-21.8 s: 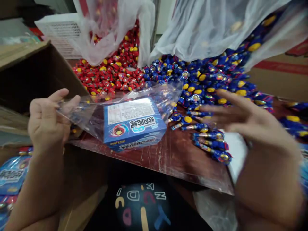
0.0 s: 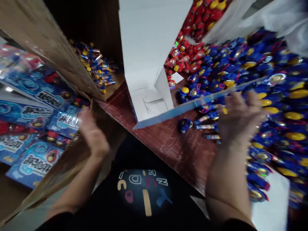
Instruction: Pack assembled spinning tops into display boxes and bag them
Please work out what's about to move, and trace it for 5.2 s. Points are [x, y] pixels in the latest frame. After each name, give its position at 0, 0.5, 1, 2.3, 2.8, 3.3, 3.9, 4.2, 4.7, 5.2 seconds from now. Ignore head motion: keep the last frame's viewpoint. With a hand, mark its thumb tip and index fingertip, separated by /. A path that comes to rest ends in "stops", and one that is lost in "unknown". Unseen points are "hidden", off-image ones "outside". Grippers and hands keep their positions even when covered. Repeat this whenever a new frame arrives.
turquoise cardboard insert: hidden [175, 128] [161, 95] [154, 104] [154, 101] stops
red spinning top launcher: hidden hidden hidden hidden hidden [181, 83] [183, 96] [179, 96] [159, 106] [164, 87]
blue candy tube handle: hidden hidden hidden hidden hidden hidden [126, 93] [131, 98] [143, 110] [147, 89]

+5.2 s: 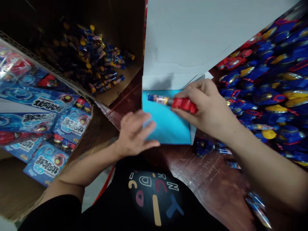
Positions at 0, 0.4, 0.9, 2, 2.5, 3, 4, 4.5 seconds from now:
red spinning top launcher: [184, 105] [168, 95] [152, 86] stops
blue candy tube handle: [158, 99] [148, 96] hidden [150, 96] [150, 96] [150, 96] hidden hidden
red spinning top launcher: hidden hidden hidden [190, 127] [185, 136] [181, 130] [153, 102] [153, 102]
blue candy tube handle: hidden hidden hidden [140, 101] [151, 133] [148, 131] hidden hidden
left hand: [160, 143]/[162, 127] [166, 140]/[172, 132] [158, 126]/[159, 119] [148, 105]/[140, 94] [158, 138]/[161, 130] [153, 134]/[156, 133] [124, 99]/[115, 87] [113, 82]/[114, 83]
right hand: [168, 110]/[168, 100] [157, 93]/[150, 92] unknown

